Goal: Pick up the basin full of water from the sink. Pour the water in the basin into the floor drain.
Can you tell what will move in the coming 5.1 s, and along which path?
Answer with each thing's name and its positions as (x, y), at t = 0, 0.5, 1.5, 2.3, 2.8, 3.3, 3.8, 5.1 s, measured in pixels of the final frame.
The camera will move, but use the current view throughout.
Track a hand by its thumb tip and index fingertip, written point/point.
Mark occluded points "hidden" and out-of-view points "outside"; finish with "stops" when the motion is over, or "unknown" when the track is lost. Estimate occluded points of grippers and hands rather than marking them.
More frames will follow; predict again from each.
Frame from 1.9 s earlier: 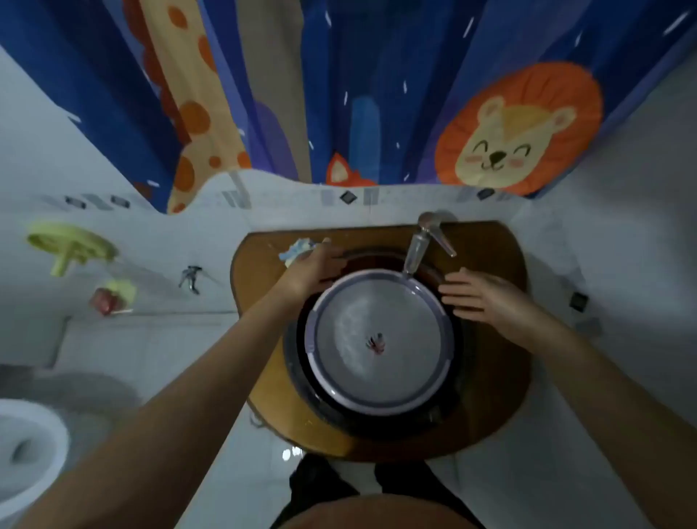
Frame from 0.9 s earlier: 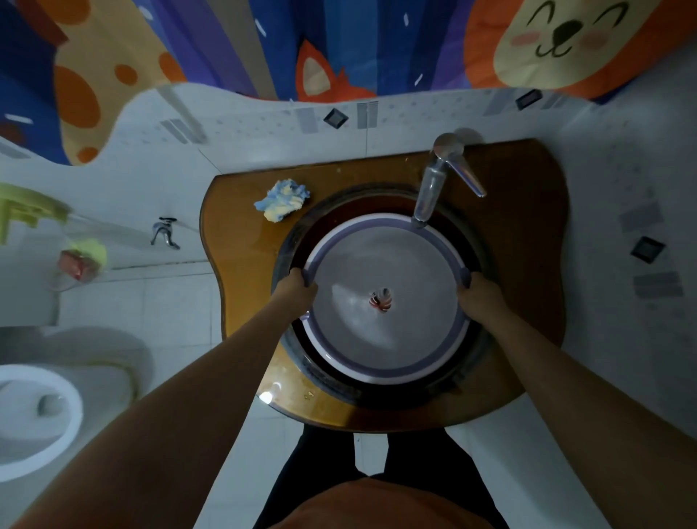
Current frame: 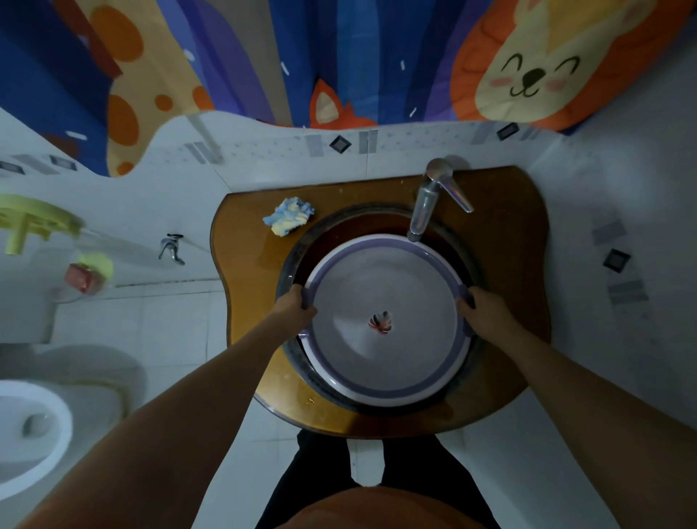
white plastic basin with purple rim: (386, 320) (382, 331) (297, 340) (141, 386) (92, 416) (176, 373) (225, 352) (234, 351)
left hand: (311, 309)/(305, 304) (304, 314)/(297, 305) (221, 308)/(215, 296) (57, 422)/(46, 416) outside/(15, 454) (116, 394)/(129, 397) (184, 368)/(193, 371) (203, 366)/(202, 369)
right hand: (456, 298)/(460, 304) (458, 305)/(461, 312) (398, 301)/(401, 312) (209, 287)/(234, 292) (140, 324)/(166, 335) (196, 319)/(216, 321) (235, 315)/(250, 315) (252, 320)/(257, 314)

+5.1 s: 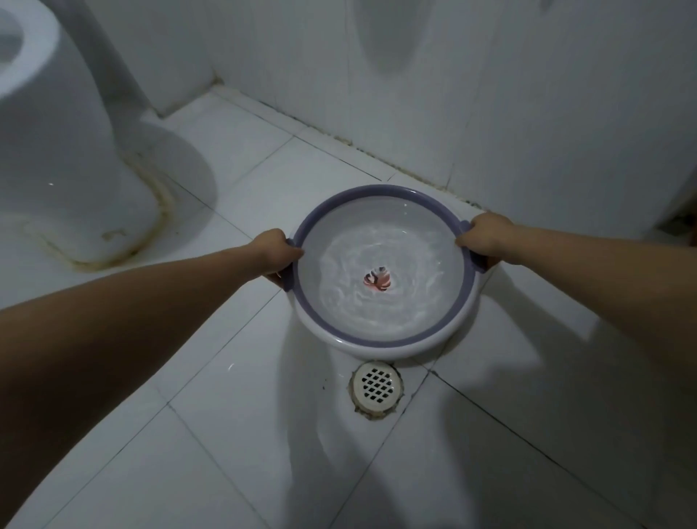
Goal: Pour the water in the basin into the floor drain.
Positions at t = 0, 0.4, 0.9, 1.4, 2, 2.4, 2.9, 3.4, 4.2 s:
right hand: (459, 243)/(469, 246) (458, 236)/(469, 237) (457, 236)/(469, 237) (461, 237)/(471, 236) (467, 239)/(479, 237) (470, 241)/(482, 240) stops

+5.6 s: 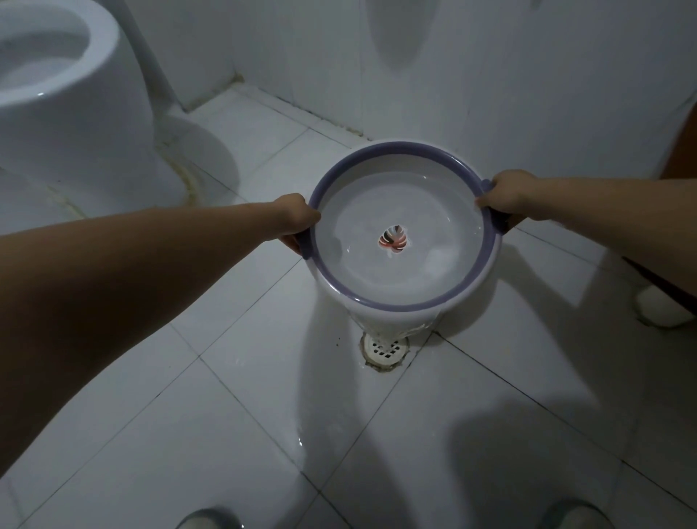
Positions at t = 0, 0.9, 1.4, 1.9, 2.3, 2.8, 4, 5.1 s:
left hand: (314, 220)/(310, 226) (313, 226)/(309, 233) (315, 229)/(310, 236) (314, 230)/(310, 238) stops

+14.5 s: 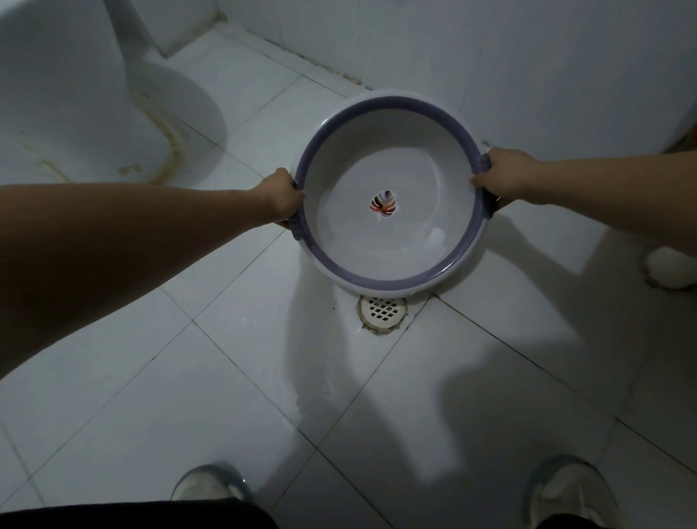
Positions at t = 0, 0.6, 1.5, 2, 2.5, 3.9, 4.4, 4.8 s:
left hand: (300, 193)/(298, 200) (303, 196)/(301, 201) (298, 188)/(297, 190) (300, 187)/(297, 190) (300, 196)/(295, 193) (302, 212)/(297, 200) (302, 220)/(307, 200) (302, 224)/(308, 205)
right hand: (472, 179)/(479, 174) (474, 184)/(478, 175) (472, 175)/(475, 171) (475, 174)/(477, 168) (470, 179)/(475, 171) (466, 192)/(473, 183) stops

